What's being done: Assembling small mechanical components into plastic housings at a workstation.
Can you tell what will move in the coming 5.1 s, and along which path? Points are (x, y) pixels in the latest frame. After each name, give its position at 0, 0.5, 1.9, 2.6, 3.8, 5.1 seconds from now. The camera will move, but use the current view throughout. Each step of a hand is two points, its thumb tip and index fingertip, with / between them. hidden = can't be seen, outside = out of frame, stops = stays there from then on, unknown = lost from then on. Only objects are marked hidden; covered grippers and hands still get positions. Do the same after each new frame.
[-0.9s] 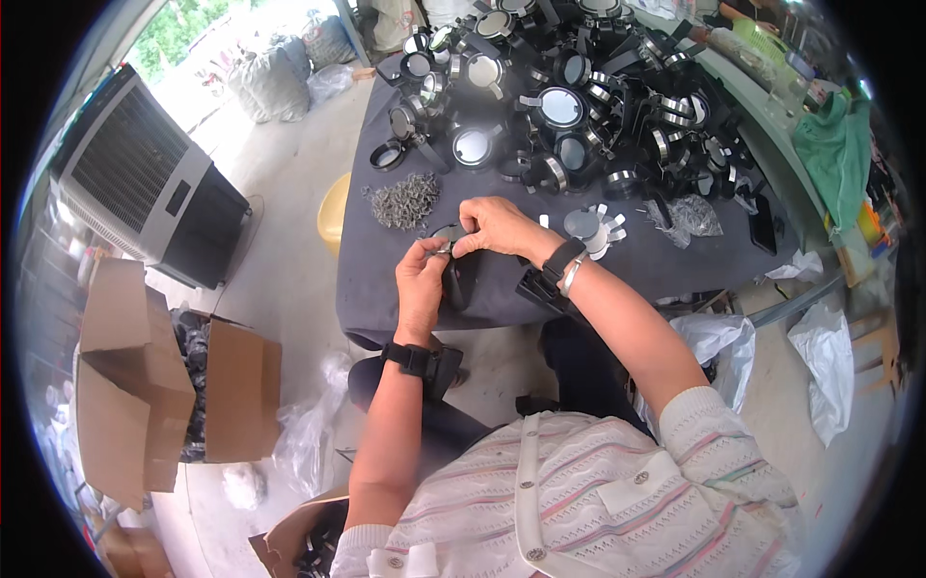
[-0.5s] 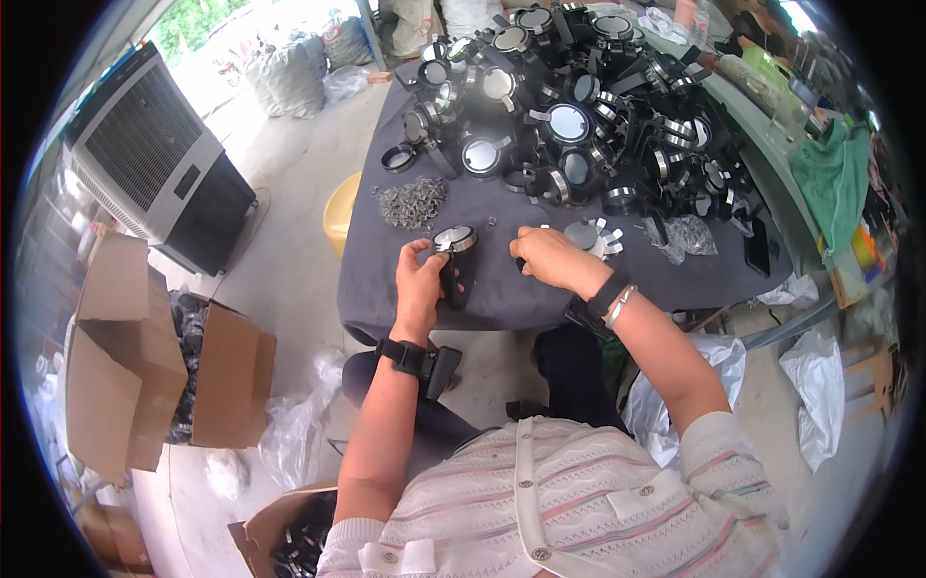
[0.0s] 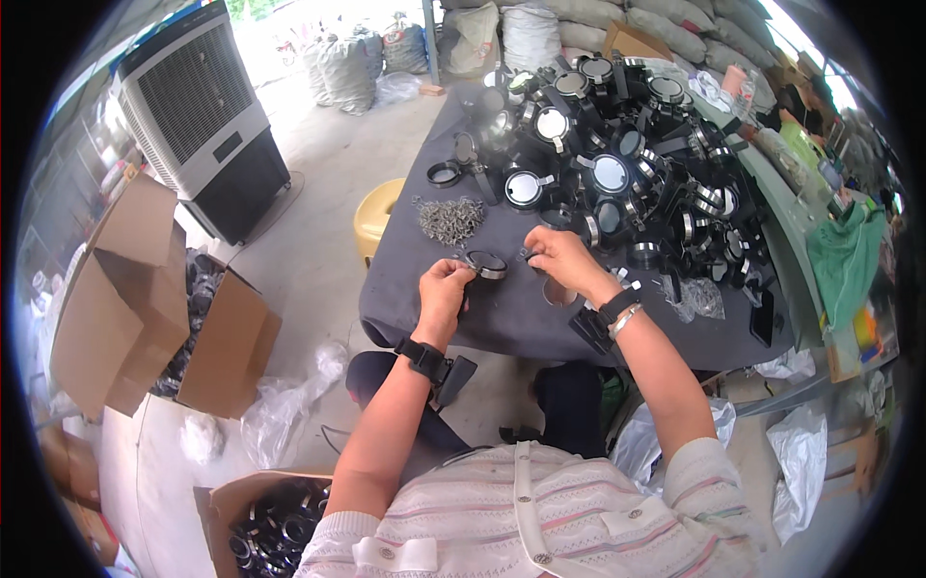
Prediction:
black handled housing with steel ring and lid: (482, 266) (480, 279) (531, 292) (725, 104) hidden hidden
small black plastic tab: (527, 253) (487, 271) (518, 270) hidden hidden hidden
left hand: (471, 270)/(468, 270) (476, 278)/(472, 278) (492, 295)/(490, 281) (491, 297)/(494, 286) (366, 516)/(362, 516) (364, 510)/(359, 513)
right hand: (532, 266)/(530, 258) (496, 287)/(499, 276) (537, 268)/(533, 274) (710, 121)/(707, 127) (563, 290)/(560, 286) (542, 310)/(543, 307)

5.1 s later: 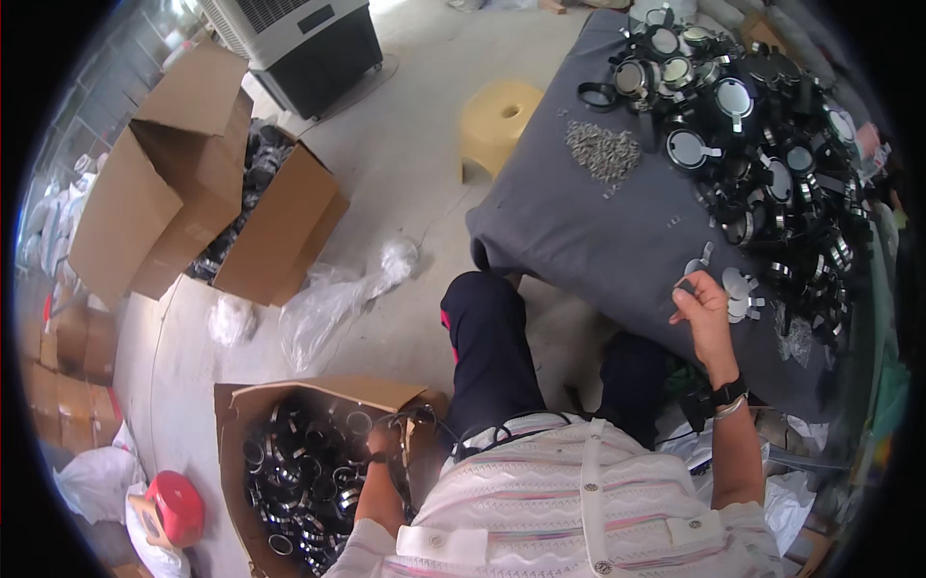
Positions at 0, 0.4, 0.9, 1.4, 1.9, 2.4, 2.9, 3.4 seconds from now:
black handled housing with steel ring: hidden (296, 409) (583, 179) (614, 201) (626, 189) (651, 206) (668, 201) (668, 201)
black handled housing with steel ring: hidden hidden (573, 210) (576, 209) (578, 208) (581, 207) (609, 168) (638, 204)
black ring housing with angled handle: hidden hidden (542, 161) (575, 181) (581, 185) stops
left hand: (392, 426)/(385, 428) (294, 412)/(293, 402) (554, 174)/(563, 151) (599, 191)/(598, 149) (593, 169)/(579, 129) (586, 170)/(585, 168) (604, 227)/(616, 228) (603, 226)/(605, 243)
right hand: (677, 291)/(678, 287) (678, 288)/(678, 285) (680, 272)/(674, 277) (613, 246)/(631, 228) (652, 203)/(649, 217) (697, 200)/(691, 209) (645, 255)/(649, 239) (675, 211)/(668, 208)

